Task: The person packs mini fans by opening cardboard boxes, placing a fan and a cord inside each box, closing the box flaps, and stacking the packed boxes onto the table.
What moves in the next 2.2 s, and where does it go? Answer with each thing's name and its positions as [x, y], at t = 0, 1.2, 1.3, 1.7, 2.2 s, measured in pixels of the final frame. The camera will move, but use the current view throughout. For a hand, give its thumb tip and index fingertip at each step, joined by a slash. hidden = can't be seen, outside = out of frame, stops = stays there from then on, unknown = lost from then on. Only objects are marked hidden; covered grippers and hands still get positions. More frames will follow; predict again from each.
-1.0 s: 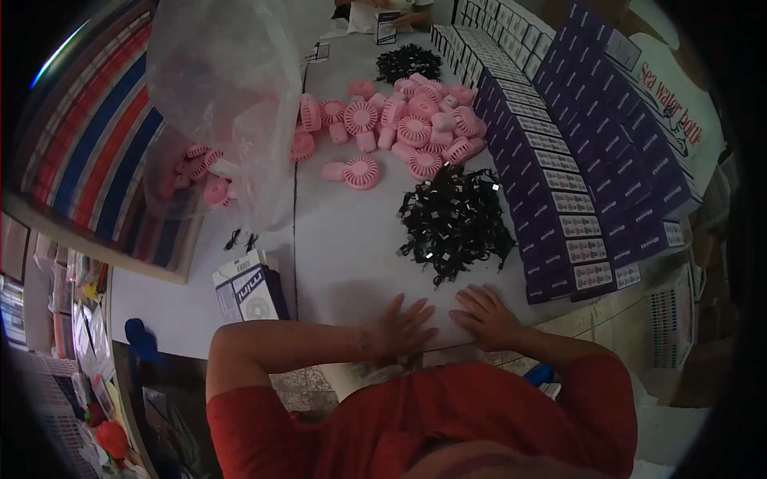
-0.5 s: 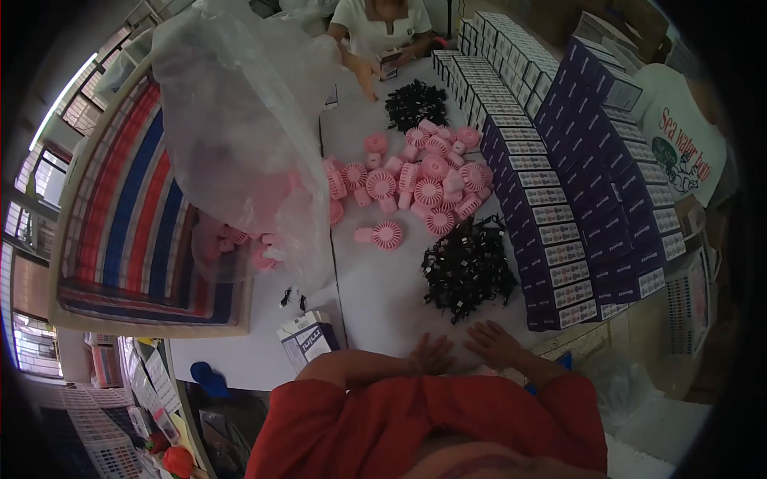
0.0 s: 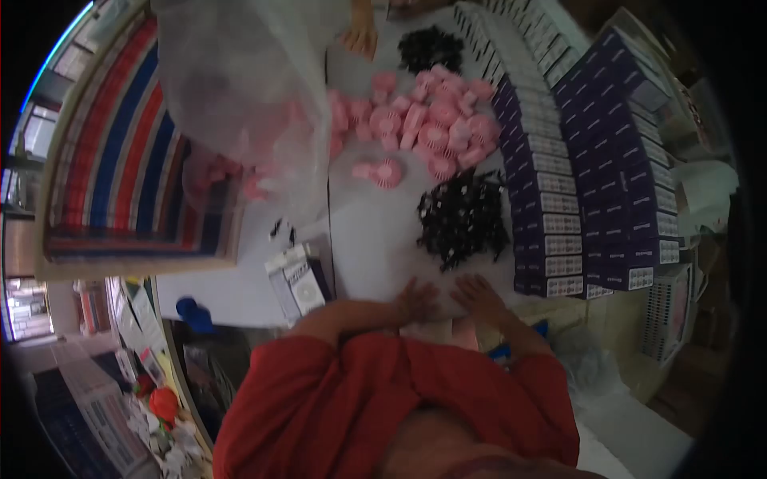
stack of flat purple and white cartons: [300, 283] [310, 286] [309, 286] [308, 283] [361, 222]
left hand: [425, 314]/[439, 304] [286, 290]/[293, 292] [286, 288]/[294, 290] [292, 291]/[297, 279] [316, 268]/[307, 245]
right hand: [464, 314]/[453, 293] [335, 289]/[341, 276] [311, 289]/[322, 275] [307, 293]/[323, 281] [371, 237]/[371, 220]

